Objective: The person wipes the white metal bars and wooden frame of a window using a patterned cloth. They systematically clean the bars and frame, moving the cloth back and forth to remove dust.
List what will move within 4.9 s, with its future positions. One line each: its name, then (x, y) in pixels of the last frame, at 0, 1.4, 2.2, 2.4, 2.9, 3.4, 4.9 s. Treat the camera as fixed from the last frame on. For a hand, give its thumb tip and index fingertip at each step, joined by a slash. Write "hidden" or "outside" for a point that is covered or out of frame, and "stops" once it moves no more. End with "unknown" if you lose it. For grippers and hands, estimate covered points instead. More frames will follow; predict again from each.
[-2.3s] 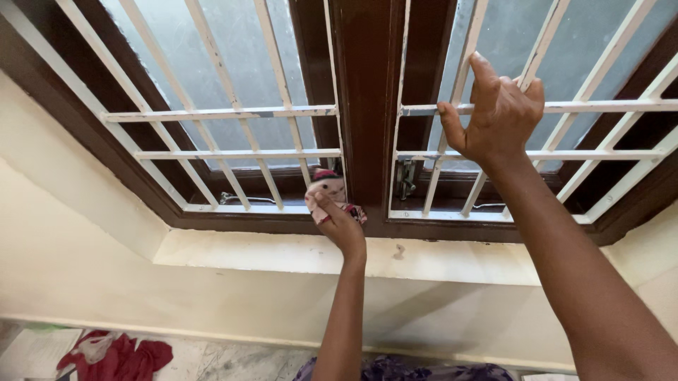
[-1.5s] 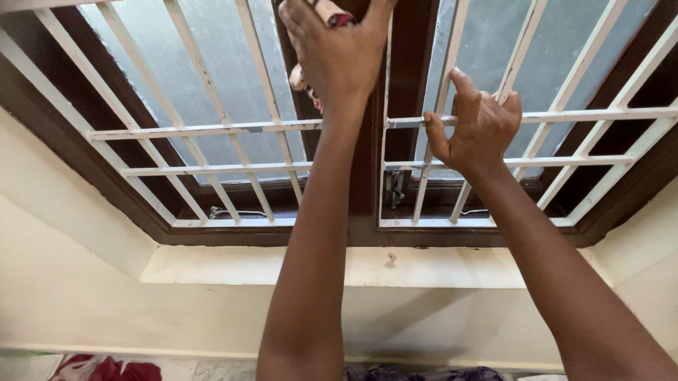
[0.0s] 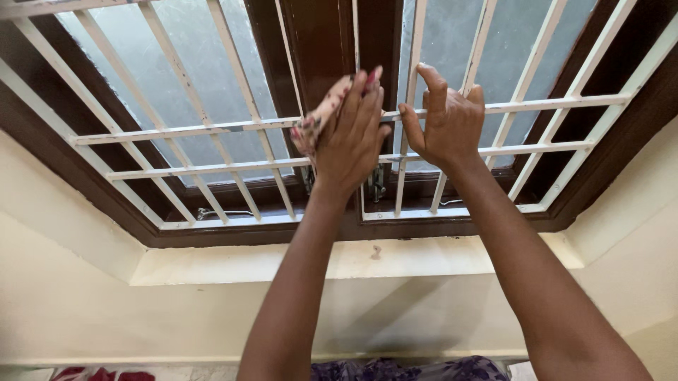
pink patterned cloth: (326, 111) (251, 242) (178, 245) (196, 237) (203, 240) (320, 226) (285, 233)
left hand: (387, 126)/(376, 89) (231, 256)/(237, 243) (188, 227)/(157, 238) (205, 216)/(177, 233) (215, 223)/(190, 235) (350, 221)/(315, 223) (322, 227)/(287, 226)
right hand: (403, 104)/(424, 67) (412, 103)/(420, 75) (413, 101)/(424, 105) (397, 98)/(414, 119) (406, 97)/(412, 123) (406, 93)/(413, 127) (406, 101)/(423, 124)

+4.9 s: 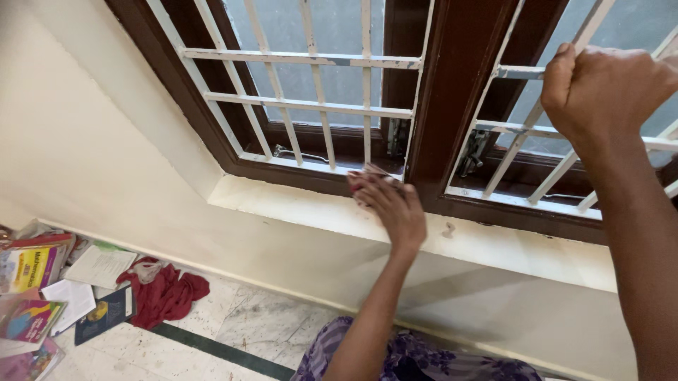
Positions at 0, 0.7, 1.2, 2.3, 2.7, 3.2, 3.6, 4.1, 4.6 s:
pink patterned cloth: (367, 182) (361, 180) (356, 179) (515, 213) (652, 241) (617, 233) outside (525, 218) outside
left hand: (407, 185)/(369, 176) (403, 180)/(361, 175) (398, 180)/(343, 175) (430, 187)/(398, 160) (446, 206)/(400, 156) (443, 212)/(401, 157) (447, 209)/(405, 155) (448, 215)/(401, 155) (446, 215)/(400, 159)
right hand: (574, 58)/(580, 92) (578, 69)/(579, 99) (569, 59)/(575, 97) (478, 225)/(485, 209) (625, 238)/(635, 236) (586, 237)/(591, 229) (655, 259)/(669, 253) (502, 229)/(507, 216) outside

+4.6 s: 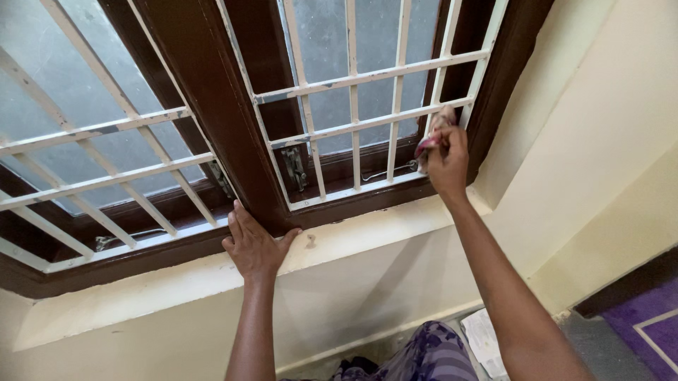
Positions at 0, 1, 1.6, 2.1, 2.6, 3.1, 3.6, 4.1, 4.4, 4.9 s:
pink patterned cloth: (435, 138) (431, 154) (383, 168) (354, 145) (364, 168) (309, 156) (359, 146) (387, 106) (424, 95) (428, 85)
left hand: (302, 234)/(235, 206) (300, 233)/(236, 207) (299, 232)/(236, 207) (300, 232)/(237, 210) (299, 235)/(238, 211) (298, 233)/(236, 212) (297, 232)/(234, 212) (294, 231)/(236, 210) (319, 206)/(292, 172) (325, 158)/(300, 156)
right hand: (433, 143)/(437, 142) (436, 167)/(445, 169) (394, 177)/(395, 176) (358, 157)/(360, 159) (373, 182)/(379, 184) (313, 167)/(313, 169) (365, 152)/(366, 155) (386, 124)/(389, 126) (423, 115)/(421, 115) (436, 91)/(438, 77)

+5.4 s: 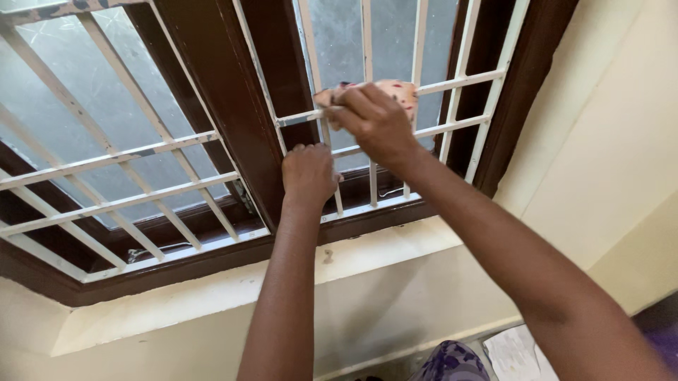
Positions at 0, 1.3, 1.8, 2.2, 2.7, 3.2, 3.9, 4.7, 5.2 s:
pink patterned cloth: (379, 101) hidden (499, 118) (497, 122) (495, 126) (464, 122) (410, 114) (412, 172) (407, 184)
left hand: (339, 178)/(321, 163) (335, 162)/(323, 158) (327, 161)/(319, 161) (329, 159)/(320, 161) (329, 159)/(319, 160) (336, 162)/(322, 160) stops

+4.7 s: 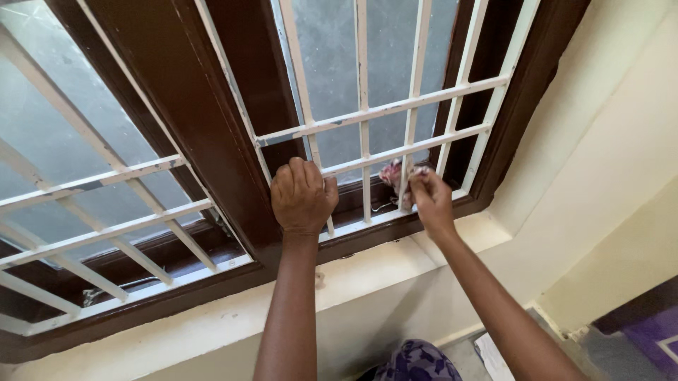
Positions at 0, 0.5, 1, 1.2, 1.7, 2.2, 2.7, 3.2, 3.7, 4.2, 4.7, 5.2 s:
pink patterned cloth: (402, 178) (396, 190) (403, 186) (419, 207) (372, 274) (310, 282) (309, 190) (308, 184) (311, 189) (301, 208) (341, 181) (311, 186)
left hand: (319, 173)/(307, 174) (322, 175)/(311, 174) (331, 185)/(313, 170) (340, 194)/(315, 169) (356, 246)/(352, 241) (299, 262)/(292, 251) (328, 183)/(302, 170) (336, 179)/(321, 170) (341, 183)/(320, 166) (300, 207)/(302, 195) (362, 182)/(342, 155) (335, 188)/(309, 159)
right hand: (414, 177)/(409, 175) (402, 192)/(401, 181) (424, 186)/(414, 184) (441, 200)/(427, 194) (387, 243)/(378, 233) (385, 225)/(385, 221) (377, 201)/(376, 195) (380, 203)/(380, 201) (384, 205)/(384, 202) (386, 205)/(385, 201) (383, 207)/(385, 195) (383, 205)/(383, 200)

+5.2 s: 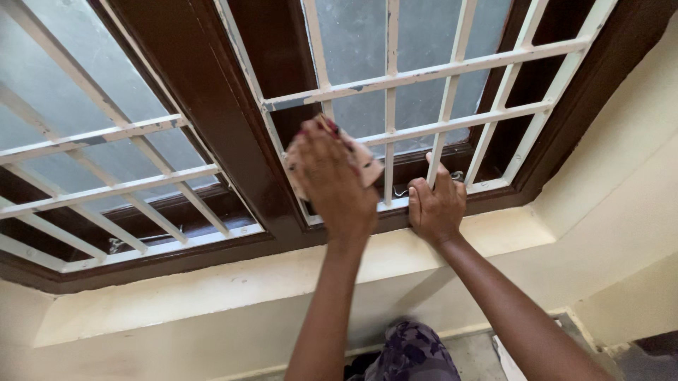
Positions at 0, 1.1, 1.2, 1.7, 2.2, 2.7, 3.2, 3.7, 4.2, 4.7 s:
pink patterned cloth: (331, 159) (298, 251) (326, 222) (352, 196) (395, 147) (389, 142) (389, 163) (398, 210) (439, 168) (297, 276)
left hand: (358, 163)/(331, 127) (287, 250)/(266, 237) (319, 218)/(300, 203) (355, 194)/(337, 178) (408, 155)/(393, 145) (406, 154)/(393, 139) (409, 160)/(398, 137) (382, 199)/(378, 181) (443, 166)/(438, 141) (278, 275)/(282, 263)

